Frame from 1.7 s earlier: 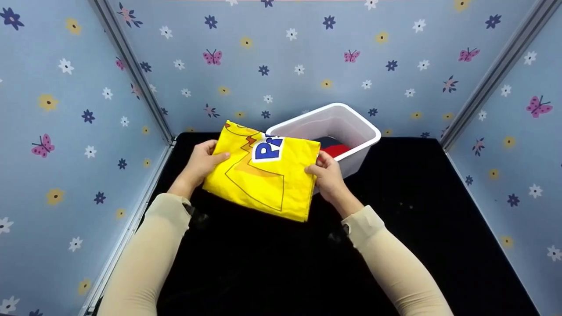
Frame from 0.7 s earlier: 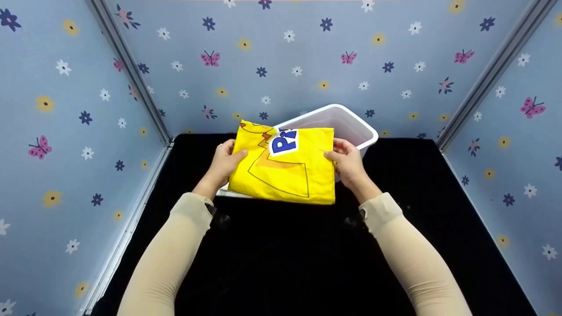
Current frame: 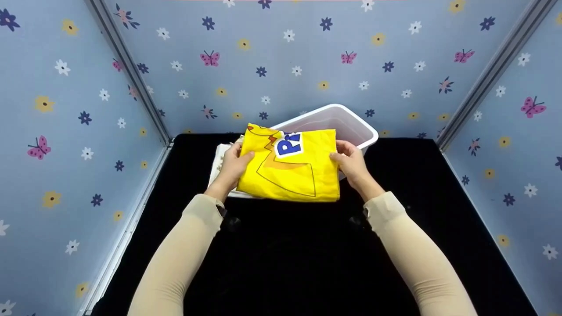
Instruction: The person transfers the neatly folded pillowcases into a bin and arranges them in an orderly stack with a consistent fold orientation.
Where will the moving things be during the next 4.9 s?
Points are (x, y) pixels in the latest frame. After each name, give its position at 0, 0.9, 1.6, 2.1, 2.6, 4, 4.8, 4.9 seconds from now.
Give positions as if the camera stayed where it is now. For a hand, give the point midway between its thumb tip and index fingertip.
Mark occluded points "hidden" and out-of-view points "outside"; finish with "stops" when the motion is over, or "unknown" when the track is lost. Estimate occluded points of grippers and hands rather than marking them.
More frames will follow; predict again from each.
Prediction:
folded yellow printed cloth: (290, 164) (290, 165) (297, 156) (310, 148) (316, 141) (322, 132) (319, 134) (319, 135)
left hand: (247, 145) (247, 146) (252, 138) (262, 137) (269, 137) (279, 127) (280, 132) (280, 133)
right hand: (323, 144) (323, 158) (332, 140) (342, 126) (346, 117) (352, 108) (347, 115) (346, 117)

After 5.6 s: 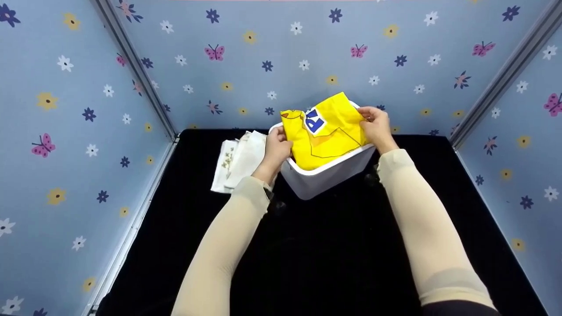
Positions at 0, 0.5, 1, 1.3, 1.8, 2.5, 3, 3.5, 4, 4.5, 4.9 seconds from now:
folded yellow printed cloth: (324, 133) (320, 146) stops
left hand: (285, 132) (277, 128) (266, 133) (264, 137) (263, 144) (260, 154) (254, 162) (250, 173) (250, 179) (247, 183) (244, 183)
right hand: (353, 113) (351, 113) (347, 119) (343, 123) (343, 130) (341, 141) (330, 152) (321, 162) stops

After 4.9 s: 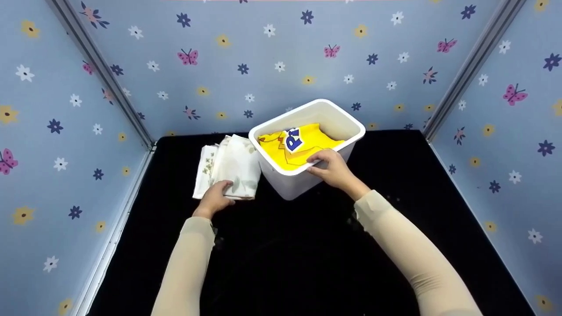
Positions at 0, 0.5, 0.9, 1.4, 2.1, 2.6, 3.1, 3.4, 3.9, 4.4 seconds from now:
folded white floral pillowcase: (228, 167) (229, 166) (229, 166) (229, 166) (232, 182) (230, 189) stops
left hand: (227, 187) (226, 185) (226, 189) (225, 185) (227, 199) (227, 211) (226, 201) (219, 190) (205, 183) (197, 184)

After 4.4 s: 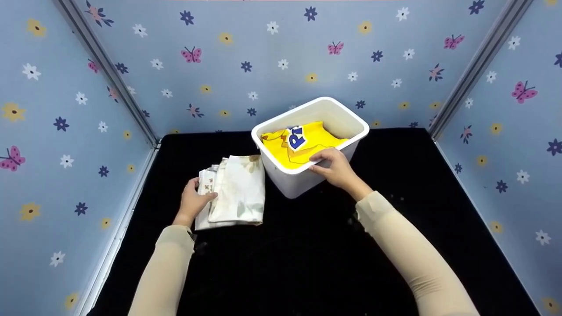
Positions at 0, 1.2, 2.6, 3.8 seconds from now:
folded white floral pillowcase: (233, 191) (234, 191) (233, 193) (225, 202)
left hand: (200, 181) (208, 181) (205, 182) (193, 195)
right hand: (304, 160) (304, 160) (293, 159) (249, 198)

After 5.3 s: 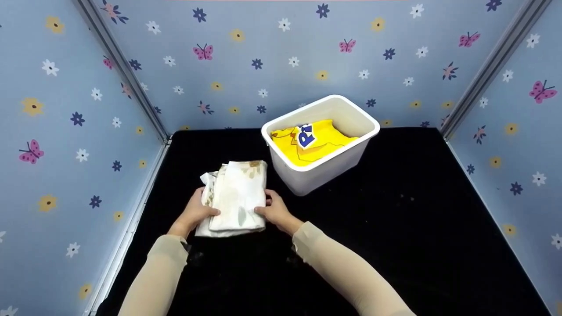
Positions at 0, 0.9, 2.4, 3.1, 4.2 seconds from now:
folded white floral pillowcase: (234, 198) (235, 197) (236, 196) (231, 187) (222, 172)
left hand: (207, 195) (205, 190) (205, 189) (200, 180) (190, 164)
right hand: (253, 196) (256, 195) (256, 190) (252, 180) (243, 167)

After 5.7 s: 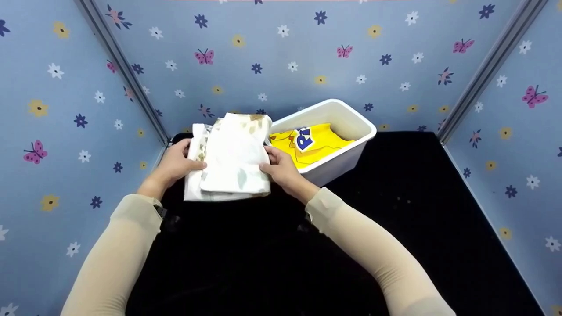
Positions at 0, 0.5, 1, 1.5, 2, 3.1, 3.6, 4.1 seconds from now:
folded white floral pillowcase: (229, 158) (241, 154) (249, 153) (257, 151) (268, 149) (289, 146) (297, 148) (301, 147)
left hand: (198, 149) (209, 145) (218, 144) (227, 141) (239, 139) (260, 136) (266, 136) (269, 134)
right hand: (253, 153) (263, 150) (272, 149) (281, 147) (292, 146) (311, 145) (318, 145) (323, 144)

